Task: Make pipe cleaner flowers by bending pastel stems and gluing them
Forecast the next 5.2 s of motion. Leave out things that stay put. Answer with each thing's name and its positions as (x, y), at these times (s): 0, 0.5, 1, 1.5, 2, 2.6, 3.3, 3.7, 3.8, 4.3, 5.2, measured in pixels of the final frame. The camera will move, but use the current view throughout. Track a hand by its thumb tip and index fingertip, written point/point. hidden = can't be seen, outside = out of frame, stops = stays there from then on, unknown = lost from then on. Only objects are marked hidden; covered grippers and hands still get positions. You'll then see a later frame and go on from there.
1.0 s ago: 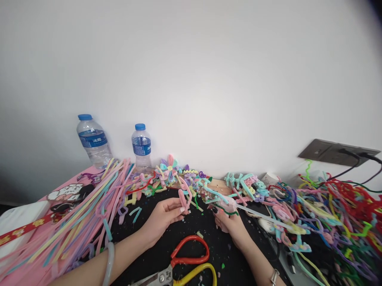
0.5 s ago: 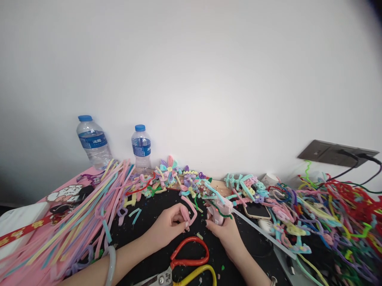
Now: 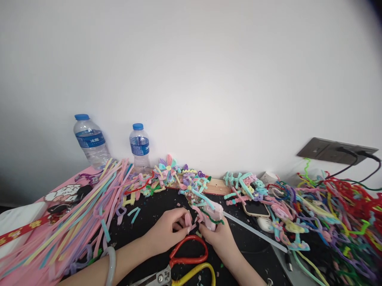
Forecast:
pink pipe cleaner: (191, 222) (191, 218) (196, 216) (196, 216) (185, 196) (182, 192) stops
pale pink hot glue gun: (213, 212) (214, 209) (222, 207) (224, 206) (225, 209) (211, 213) stops
left hand: (191, 227)/(191, 229) (186, 212)/(185, 213) (187, 214)/(189, 213) (186, 215)/(187, 220) (181, 203)/(181, 208) (178, 202)/(180, 203) stops
right hand: (198, 222)/(196, 213) (200, 221)/(198, 218) (205, 213)/(204, 211) (207, 210)/(206, 210) (209, 211)/(208, 220) (200, 219)/(198, 219) (200, 219)/(199, 223) (201, 218)/(200, 224) (201, 218)/(199, 221) (200, 218)/(197, 218) (200, 219)/(195, 221)

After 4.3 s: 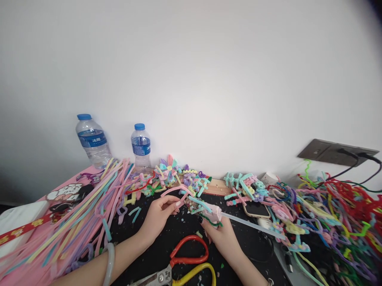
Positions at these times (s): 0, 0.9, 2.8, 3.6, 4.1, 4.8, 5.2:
pink pipe cleaner: (186, 193) (186, 193) (186, 191) (198, 211) (201, 218) (204, 220) (204, 222)
pale pink hot glue gun: (212, 213) (210, 214) (218, 210) (210, 202) stops
left hand: (180, 202)/(182, 203) (181, 202)/(180, 203) (178, 202)/(179, 201) (186, 217)/(190, 213) (188, 221)/(192, 220) (189, 223)/(196, 223) (187, 225)/(195, 224)
right hand: (202, 218)/(198, 218) (201, 219)/(197, 221) (210, 212)/(208, 212) (208, 218)/(206, 208) (210, 215)/(207, 218) stops

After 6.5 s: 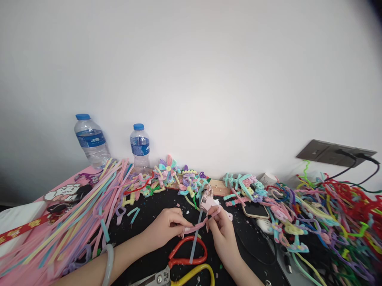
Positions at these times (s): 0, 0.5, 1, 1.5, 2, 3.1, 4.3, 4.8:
left hand: (185, 228)/(194, 230) (184, 228)/(194, 229) (185, 228)/(195, 228) (185, 228)/(195, 228) (185, 229)/(195, 229) (185, 229)/(195, 230) (188, 222)/(192, 224) (188, 213)/(189, 214)

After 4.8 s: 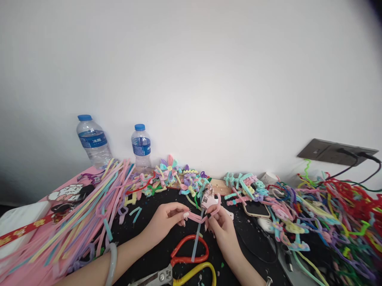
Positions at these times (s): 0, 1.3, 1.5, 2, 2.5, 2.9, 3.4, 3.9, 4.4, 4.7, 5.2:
left hand: (189, 213)/(190, 214) (188, 218)/(192, 217) (190, 223)/(195, 221) (190, 226)/(195, 225) (189, 227)/(194, 227) stops

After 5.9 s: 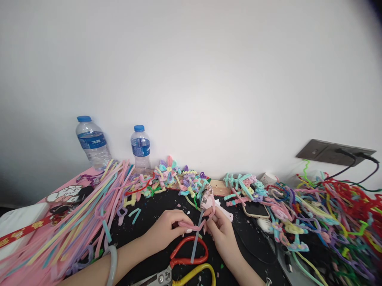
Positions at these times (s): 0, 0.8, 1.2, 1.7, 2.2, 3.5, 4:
left hand: (188, 229)/(195, 229) (189, 227)/(195, 229) (189, 223)/(193, 223) (190, 223)/(195, 223) (190, 222)/(193, 220) (191, 224)/(191, 226) (191, 223)/(191, 226)
right hand: (206, 216)/(205, 217) (207, 215)/(208, 202) (202, 223)/(194, 214) (198, 228)/(193, 220) (199, 225)/(195, 225) (199, 226)/(194, 229) (200, 227)/(195, 230)

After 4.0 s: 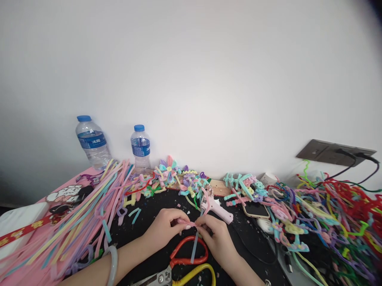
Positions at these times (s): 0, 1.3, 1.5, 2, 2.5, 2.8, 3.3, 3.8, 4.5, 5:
pink pipe cleaner: (196, 224) (196, 224) (196, 221) (197, 220) (198, 219) (198, 219) (199, 218) (200, 216) (193, 198) (188, 194)
left hand: (191, 223)/(191, 226) (189, 223)/(190, 227) (188, 221)/(189, 222) (188, 219)/(189, 223) (187, 217)/(189, 219) (186, 215)/(189, 220) (185, 215)/(188, 220) (186, 214)/(188, 217) (178, 203)/(182, 206) (175, 198)/(176, 206)
right hand: (199, 227)/(195, 230) (199, 226)/(194, 229) (200, 224)/(195, 225) (202, 223)/(196, 224) (203, 222)/(198, 223) (203, 221)/(198, 223) (203, 221)/(198, 223) (205, 219)/(200, 218) (219, 213)/(215, 201) (219, 210)/(218, 197)

